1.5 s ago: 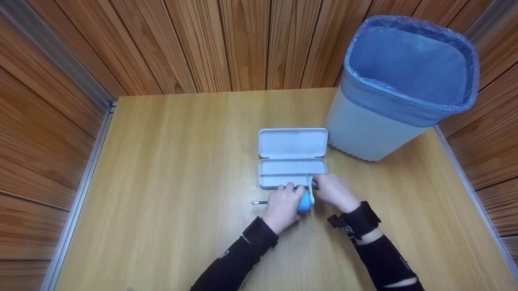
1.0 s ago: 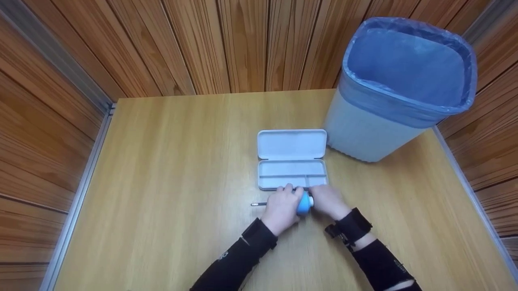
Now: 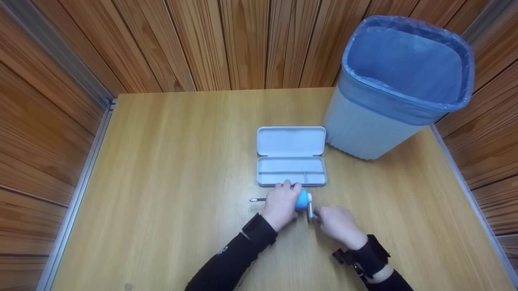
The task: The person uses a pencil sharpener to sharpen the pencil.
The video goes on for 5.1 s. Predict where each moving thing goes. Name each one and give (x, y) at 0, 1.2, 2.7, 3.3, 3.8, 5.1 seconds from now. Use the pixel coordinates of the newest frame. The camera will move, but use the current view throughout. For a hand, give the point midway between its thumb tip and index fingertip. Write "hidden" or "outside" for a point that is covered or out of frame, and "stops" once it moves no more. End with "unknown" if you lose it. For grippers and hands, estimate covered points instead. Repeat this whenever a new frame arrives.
right hand: (323, 221) (315, 192) (324, 207) (320, 188) (315, 196) (324, 219)

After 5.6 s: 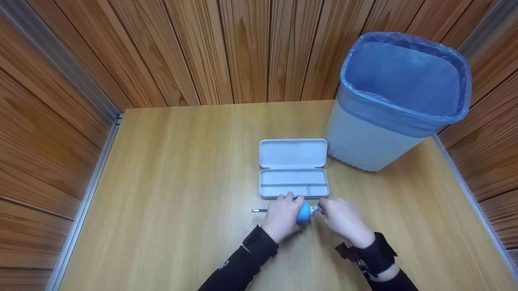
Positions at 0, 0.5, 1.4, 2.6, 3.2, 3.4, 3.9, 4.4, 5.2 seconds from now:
right hand: (325, 213) (323, 203) (318, 214) (326, 227) (325, 209) (322, 204) (318, 203) (322, 227) (327, 225)

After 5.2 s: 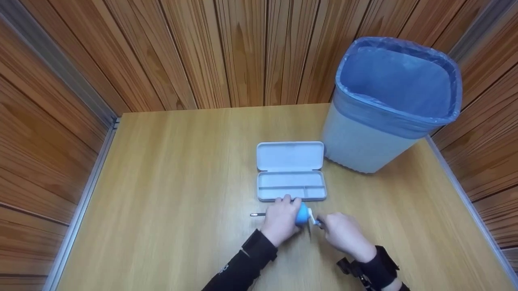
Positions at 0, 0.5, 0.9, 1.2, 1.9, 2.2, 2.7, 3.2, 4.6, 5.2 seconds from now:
right hand: (324, 227) (323, 214) (320, 204) (319, 203) (317, 217) (320, 227) (326, 236) (324, 217) (321, 232) (324, 233)

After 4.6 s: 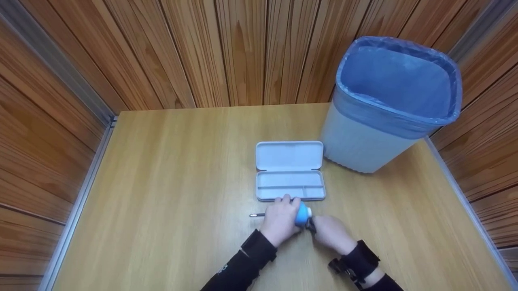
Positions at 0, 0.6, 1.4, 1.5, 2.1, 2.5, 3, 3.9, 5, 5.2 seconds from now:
right hand: (320, 232) (323, 233) (319, 203) (318, 201) (315, 216) (321, 233) (325, 231) (315, 202) (322, 235) (325, 232)

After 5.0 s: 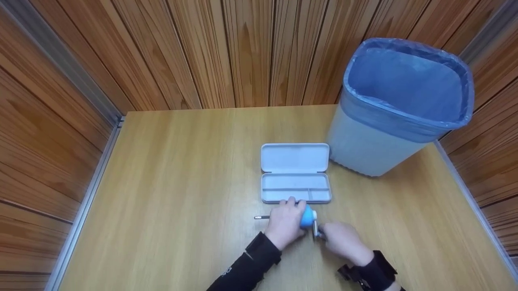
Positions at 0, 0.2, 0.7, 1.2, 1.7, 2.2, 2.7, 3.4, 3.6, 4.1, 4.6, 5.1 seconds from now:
right hand: (327, 238) (331, 236) (327, 211) (322, 204) (321, 222) (330, 239) (331, 227) (325, 204) (320, 201) (319, 211) (320, 224) (328, 239)

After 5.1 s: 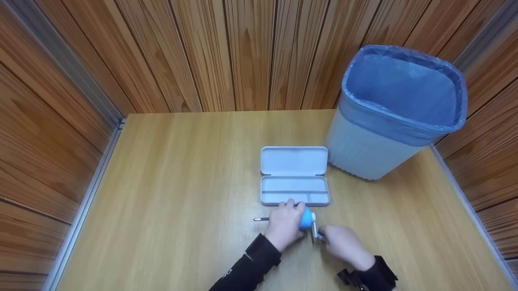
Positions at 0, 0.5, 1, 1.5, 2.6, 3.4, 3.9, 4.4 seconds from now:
right hand: (326, 241) (328, 231) (326, 217) (321, 205) (318, 222) (328, 241) (328, 234) (325, 214)

